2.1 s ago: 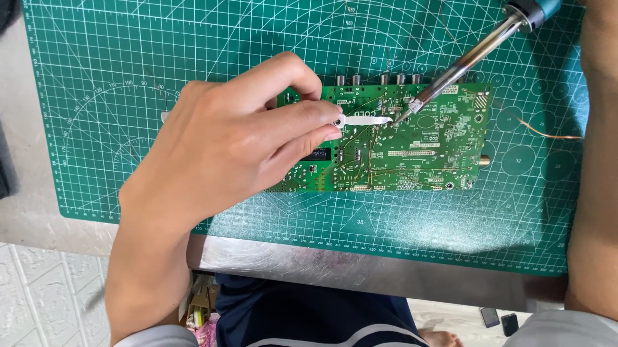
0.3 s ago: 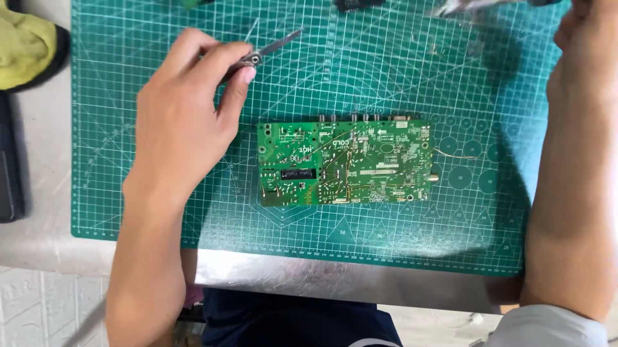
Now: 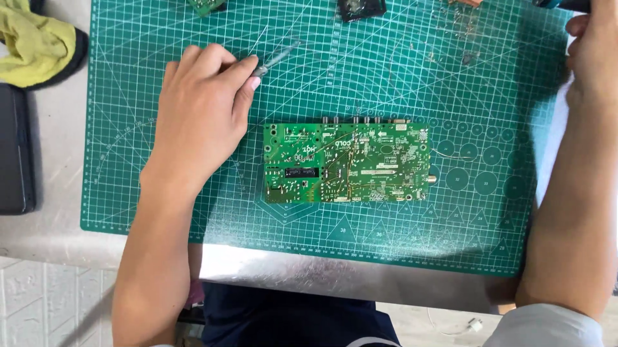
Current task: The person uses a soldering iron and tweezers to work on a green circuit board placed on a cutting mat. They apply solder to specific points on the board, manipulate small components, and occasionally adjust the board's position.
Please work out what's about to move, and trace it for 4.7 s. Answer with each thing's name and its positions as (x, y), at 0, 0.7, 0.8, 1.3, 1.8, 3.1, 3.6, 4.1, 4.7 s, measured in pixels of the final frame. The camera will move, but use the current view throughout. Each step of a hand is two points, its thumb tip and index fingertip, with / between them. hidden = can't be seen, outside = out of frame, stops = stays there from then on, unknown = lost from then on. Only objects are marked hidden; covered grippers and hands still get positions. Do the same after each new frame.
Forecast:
green circuit board: (346, 162) (350, 166) (349, 165) (348, 164) (350, 161) (344, 168) (343, 175) stops
metal tweezers: (249, 74) (238, 91) (238, 91) (238, 91) (238, 91) (250, 67) (335, 188) (342, 197) (343, 195)
soldering iron: (565, 4) (530, 14) (530, 14) (530, 14) hidden hidden hidden hidden hidden
thin copper wire: (444, 154) hidden hidden hidden hidden hidden (403, 147) (399, 144) (399, 143)
left hand: (255, 80)/(253, 57) (338, 221)/(348, 125) (337, 222)/(348, 125) (332, 211)/(347, 130) (333, 205)/(352, 133) (250, 67)/(241, 72) (323, 197)/(362, 165) (316, 217)/(349, 187) (315, 217)/(348, 185)
right hand: outside/(589, 11) (550, 79)/(514, 58) (510, 216)/(439, 115) (420, 159)/(427, 125) (403, 128)/(416, 82) (429, 141)/(422, 140) (419, 132)/(415, 134) (413, 134)/(412, 132) (409, 137)/(411, 133)

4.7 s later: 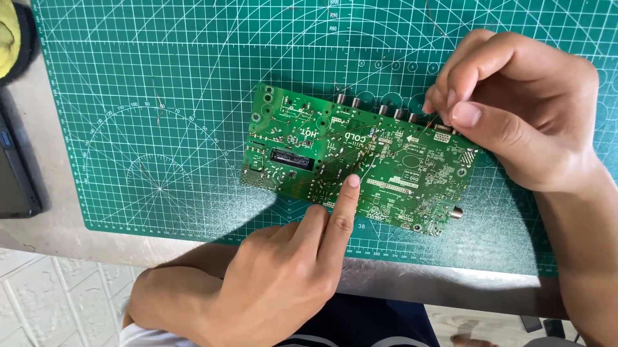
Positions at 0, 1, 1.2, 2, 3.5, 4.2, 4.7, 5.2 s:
green circuit board: (358, 159) (360, 170) (360, 170) (338, 164) (358, 154) stops
metal tweezers: (353, 191) (354, 181) (354, 178) (351, 180) (355, 169) stops
thin copper wire: (432, 120) (438, 125) hidden hidden (423, 41) (421, 38) (418, 38) (415, 39)
left hand: (313, 225)/(356, 183) (306, 234)/(357, 183) (307, 237)/(355, 183) (299, 231)/(341, 183) (307, 221)/(352, 173) (306, 218)/(351, 173) (308, 218)/(351, 173) (313, 219)/(348, 170)
right hand: (451, 107)/(454, 100) (449, 90)/(498, 111) (375, 67)/(463, 90) (401, 127)/(426, 105) (392, 98)/(443, 108) (390, 96)/(440, 106) (390, 100)/(435, 107) (387, 98)/(434, 107)

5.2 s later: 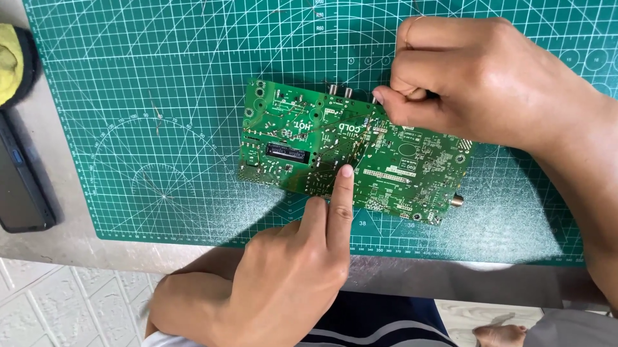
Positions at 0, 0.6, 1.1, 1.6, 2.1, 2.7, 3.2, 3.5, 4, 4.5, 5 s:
green circuit board: (354, 152) (357, 149) (357, 151) (358, 150) (356, 151) (357, 145) (351, 143) (350, 141) (349, 140) (352, 157) (357, 159)
metal tweezers: (352, 171) (350, 166) (354, 169) (354, 168) (354, 169) (340, 122) (338, 141) (336, 139) (338, 138) (330, 142) (292, 117)
thin copper wire: (408, 35) (411, 32) (409, 32) (408, 31) (414, 30) (421, 18) (417, 12) (422, 5) (424, 2) (419, 11) (416, 18)
left hand: (316, 219)/(348, 169) (313, 217)/(345, 169) (333, 224)/(351, 171) (340, 225)/(351, 168) (341, 230)/(351, 166) (339, 125)/(331, 123) (367, 148)/(318, 134) (366, 148)/(317, 134) (362, 144)/(318, 137) (348, 135)/(321, 133) (328, 119)/(298, 121)
right hand: (383, 95)/(431, 102) (387, 94)/(438, 99) (386, 92)/(438, 98) (384, 94)/(436, 100) (386, 87)/(443, 97) (384, 89)/(427, 95) (386, 80)/(436, 86) (386, 79)/(428, 84) (389, 78)/(424, 80) (388, 88)/(420, 85) (387, 93)/(417, 93)

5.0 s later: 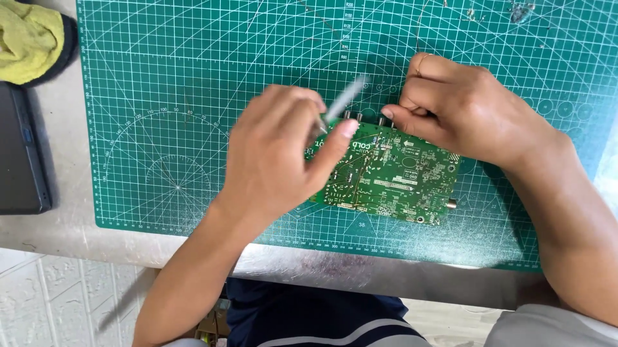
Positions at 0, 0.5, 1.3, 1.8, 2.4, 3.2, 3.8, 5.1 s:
metal tweezers: (319, 126) (238, 79) (241, 115) stops
left hand: (353, 129)/(322, 130) (255, 68)/(235, 90) (366, 173)/(356, 92) (369, 178)/(361, 132) (382, 206)/(383, 147) (386, 211)/(392, 143) (386, 206)/(390, 142) (390, 212)/(393, 152)
right hand: (392, 117)/(414, 120) (392, 120)/(419, 123) (389, 119)/(416, 121) (391, 120)/(412, 118) (390, 119)/(411, 119) (393, 117)/(423, 123) (394, 116)/(427, 124) (390, 125)/(411, 117)

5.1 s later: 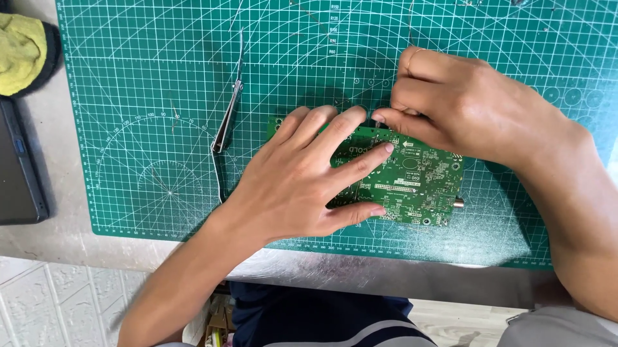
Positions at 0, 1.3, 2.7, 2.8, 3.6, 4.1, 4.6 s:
thin copper wire: (409, 60) (420, 60) (434, 56) (435, 55) (435, 66) (450, 61) (447, 62)
left hand: (383, 213)/(386, 149) (379, 187)/(373, 158) (376, 183)/(383, 156) (376, 181)/(383, 154) (375, 182)/(390, 147) stops
right hand: (383, 120)/(405, 110) (403, 136)/(438, 123) (407, 131)/(426, 113) (406, 130)/(422, 110) (401, 132)/(421, 114) (418, 139)/(441, 119) (412, 134)/(439, 118)

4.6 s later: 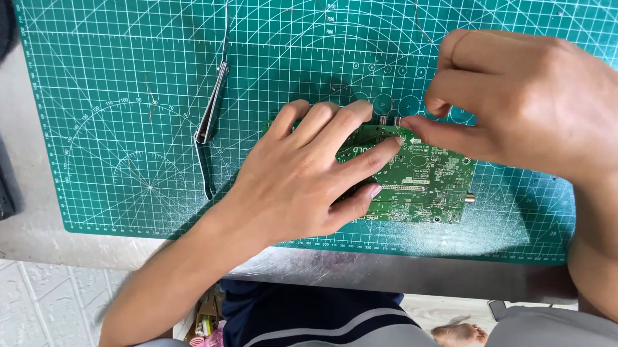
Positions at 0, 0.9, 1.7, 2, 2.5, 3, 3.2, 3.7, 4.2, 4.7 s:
green circuit board: (369, 172) (368, 172) (364, 178) (359, 182) (371, 192) (382, 207) (376, 209) (382, 191) (354, 186) (361, 196)
thin copper wire: (455, 46) (456, 57) (496, 88) (489, 102) hidden hidden hidden hidden hidden hidden
left hand: (373, 177)/(390, 143) (373, 180)/(387, 142) (369, 187)/(383, 148) (368, 188)/(382, 145) (384, 200)/(385, 158) (373, 241)/(376, 172) (369, 241)/(378, 175) (369, 225)/(377, 164) (342, 211)/(373, 140) (341, 200)/(385, 160)
right hand: (413, 126)/(443, 109) (425, 128)/(454, 126) (429, 136)/(462, 142) (428, 135)/(458, 161) (413, 161)/(427, 195) (408, 200)/(418, 206) (423, 171)/(438, 183) (430, 147)/(451, 138) (424, 150)/(433, 138) (407, 143)/(425, 135)

